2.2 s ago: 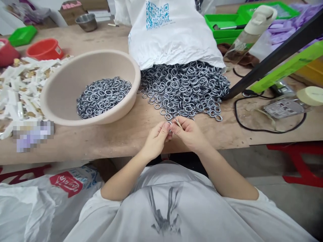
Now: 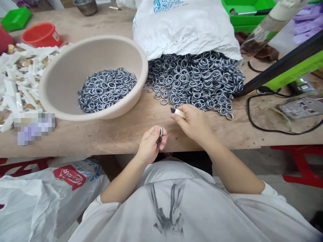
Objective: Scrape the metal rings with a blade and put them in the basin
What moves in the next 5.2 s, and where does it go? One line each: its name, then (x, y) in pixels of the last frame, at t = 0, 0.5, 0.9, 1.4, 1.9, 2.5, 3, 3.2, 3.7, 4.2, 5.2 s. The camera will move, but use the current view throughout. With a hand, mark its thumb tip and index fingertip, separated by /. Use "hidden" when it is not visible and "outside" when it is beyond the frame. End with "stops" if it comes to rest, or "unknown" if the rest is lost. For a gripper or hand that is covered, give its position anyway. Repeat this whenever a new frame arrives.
small blade with cream handle: (178, 112) (182, 110) (179, 122) (170, 131) (172, 110) (173, 118) (174, 123) (172, 121) (170, 134) (168, 106) (175, 124)
bunch of metal rings: (160, 133) (158, 138) (167, 132) (163, 133) (158, 137) (167, 135) (166, 138) (166, 138) (165, 135) (158, 137) (164, 133)
left hand: (162, 125)/(165, 135) (163, 125)/(162, 134) (167, 124)/(169, 135) (165, 124)/(163, 142) (162, 128)/(164, 141) (165, 122)/(170, 134) (170, 125)/(169, 138) (171, 125)/(168, 139) (168, 123)/(166, 138) (161, 126)/(164, 126) (167, 120)/(163, 133)
right hand: (172, 114)/(175, 116) (172, 113)/(175, 115) (166, 125)/(167, 127) (167, 134)/(173, 142) (168, 113)/(174, 114) (167, 121)/(171, 131) (162, 130)/(168, 128) (165, 124)/(168, 127) (165, 137)/(176, 143) (171, 108)/(173, 106) (168, 125)/(174, 132)

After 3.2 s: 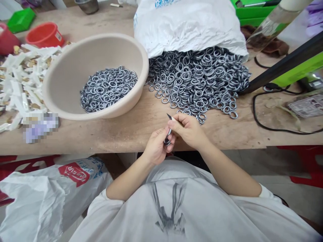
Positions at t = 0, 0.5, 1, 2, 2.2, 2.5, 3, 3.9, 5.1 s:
small blade with cream handle: (173, 120) (171, 133) (169, 104) (176, 123) (172, 130) (171, 121) (165, 100) (169, 126) (179, 113)
bunch of metal rings: (167, 137) (165, 135) (159, 136) (164, 132) (165, 132) (166, 137) hidden hidden hidden
bunch of metal rings: hidden hidden hidden hidden hidden hidden hidden (164, 122) (155, 129)
left hand: (172, 124)/(169, 138) (169, 122)/(167, 137) (161, 125)/(165, 125) (167, 118)/(164, 132) (167, 119)/(163, 132) (166, 126)/(164, 140) (106, 82)/(98, 94) (165, 118)/(162, 131) (158, 120)/(161, 123)
right hand: (166, 123)/(169, 126) (165, 136)/(177, 142) (172, 106)/(174, 104) (168, 124)/(175, 131) (167, 133)/(177, 140) (168, 120)/(179, 131) (166, 103)/(165, 105) (165, 128)/(169, 130) (178, 115)/(181, 113)

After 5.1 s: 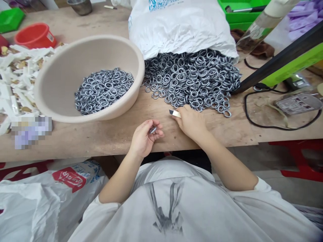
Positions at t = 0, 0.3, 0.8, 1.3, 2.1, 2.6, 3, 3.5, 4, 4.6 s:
small blade with cream handle: (175, 114) (174, 113) (174, 127) (170, 134) (178, 112) (176, 120) (170, 123) (176, 116) (176, 117) (170, 130)
bunch of metal rings: (153, 130) (156, 133) (166, 128) (165, 132) (152, 133) (164, 135) (166, 138) (153, 135) (170, 132) (164, 136)
left hand: (155, 121)/(158, 123) (161, 122)/(161, 124) (168, 127)/(170, 135) (167, 123)/(164, 134) (155, 121)/(159, 125) (165, 122)/(165, 137) (169, 128)/(165, 144) (156, 122)/(159, 126) (172, 127)/(170, 138) (169, 121)/(165, 136)
right hand: (175, 115)/(177, 113) (171, 116)/(172, 119) (165, 132)/(165, 127) (168, 136)/(173, 141) (173, 115)/(173, 117) (169, 122)/(171, 130) (170, 122)/(176, 132) (173, 119)/(175, 123) (168, 122)/(171, 124) (167, 134)/(173, 139)

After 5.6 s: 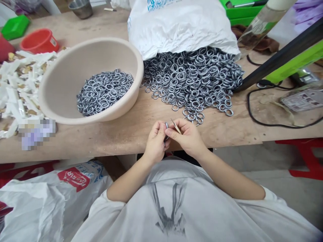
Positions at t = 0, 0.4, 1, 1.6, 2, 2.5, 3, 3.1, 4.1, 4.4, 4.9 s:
small blade with cream handle: (176, 126) (177, 130) (171, 124) (175, 114) (174, 123) (170, 127) (168, 133) (168, 133) (172, 109) (175, 113) (174, 122)
bunch of metal rings: (166, 133) (165, 134) (166, 137) (155, 134) (163, 141) (162, 137) (163, 139) (163, 139) (154, 136) (159, 130) (166, 142)
metal ring: hidden hidden hidden hidden hidden hidden hidden hidden (168, 118) (174, 129) hidden
left hand: (167, 121)/(166, 130) (168, 122)/(164, 134) (169, 127)/(166, 137) (162, 122)/(157, 125) (170, 124)/(167, 132) (167, 120)/(165, 131) (168, 122)/(166, 132) (168, 122)/(165, 132) (156, 117)/(158, 128) (172, 124)/(171, 131) (172, 124)/(171, 134)
right hand: (164, 130)/(171, 130) (167, 131)/(174, 134) (170, 123)/(181, 133) (167, 116)/(171, 125) (162, 129)/(165, 125) (167, 128)/(170, 130) (165, 136)/(174, 140) (166, 134)/(175, 139) (166, 115)/(171, 117) (163, 120)/(168, 123) (166, 123)/(167, 124)

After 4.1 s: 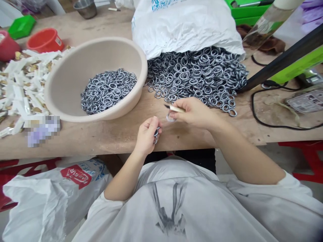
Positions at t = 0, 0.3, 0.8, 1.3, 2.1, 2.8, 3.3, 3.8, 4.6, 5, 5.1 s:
small blade with cream handle: (175, 108) (178, 112) (177, 121) (176, 132) (177, 109) (185, 117) (172, 129) (173, 129) (181, 121) stops
bunch of metal rings: (156, 135) (161, 129) (169, 142) (170, 130) (155, 135) (164, 127) (169, 127) (169, 127) (162, 126) stops
metal ring: (171, 118) (177, 129) hidden hidden hidden hidden hidden hidden hidden hidden hidden
metal ring: hidden hidden hidden hidden (169, 112) (170, 124) hidden hidden hidden hidden hidden
left hand: (159, 117)/(161, 127) (175, 123)/(173, 131) (175, 123)/(173, 134) (175, 128)/(171, 139) (157, 117)/(159, 127) (170, 124)/(169, 129) (168, 129)/(168, 130) (167, 131)/(169, 131) (167, 122)/(166, 125) (170, 121)/(167, 125) (171, 122)/(168, 127)
right hand: (169, 114)/(174, 117) (166, 119)/(171, 122) (169, 122)/(170, 123) (173, 135)/(184, 141) (166, 110)/(171, 119) (173, 118)/(175, 124) (172, 129)/(180, 138) (174, 125)/(184, 136) (167, 126)/(168, 126) (168, 124)/(177, 129) (169, 123)/(178, 130)

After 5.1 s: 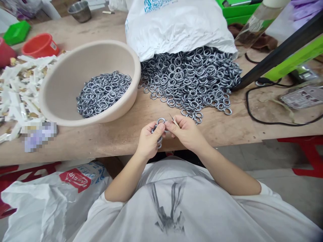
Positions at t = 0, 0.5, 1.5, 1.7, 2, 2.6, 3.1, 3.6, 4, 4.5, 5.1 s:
small blade with cream handle: (175, 122) (175, 122) (199, 111) (192, 113) (187, 113) (180, 124) (174, 130) (182, 106) (181, 117) (181, 119) (180, 121)
bunch of metal rings: (159, 128) (162, 137) (147, 132) (94, 83) hidden hidden hidden hidden hidden hidden hidden
metal ring: hidden hidden (184, 120) (184, 120) (184, 118) (173, 125) (171, 125) (166, 131) (168, 133) (167, 127) (164, 126)
left hand: (166, 123)/(164, 128) (166, 130)/(164, 135) (147, 123)/(151, 128) (109, 86)/(101, 76) (109, 92)/(105, 95) (176, 122)/(174, 133) (172, 122)/(166, 133) (168, 126)/(169, 124) (168, 118)/(174, 128) (170, 120)/(171, 129) (175, 124)/(170, 132)
right hand: (163, 124)/(173, 131) (167, 124)/(170, 131) (202, 105)/(194, 122) (184, 117)/(189, 115) (188, 116)/(184, 114) (172, 125)/(173, 123) (170, 134)/(177, 141) (182, 110)/(184, 106) (172, 119)/(174, 124) (171, 118)/(172, 124) (171, 123)/(170, 125)

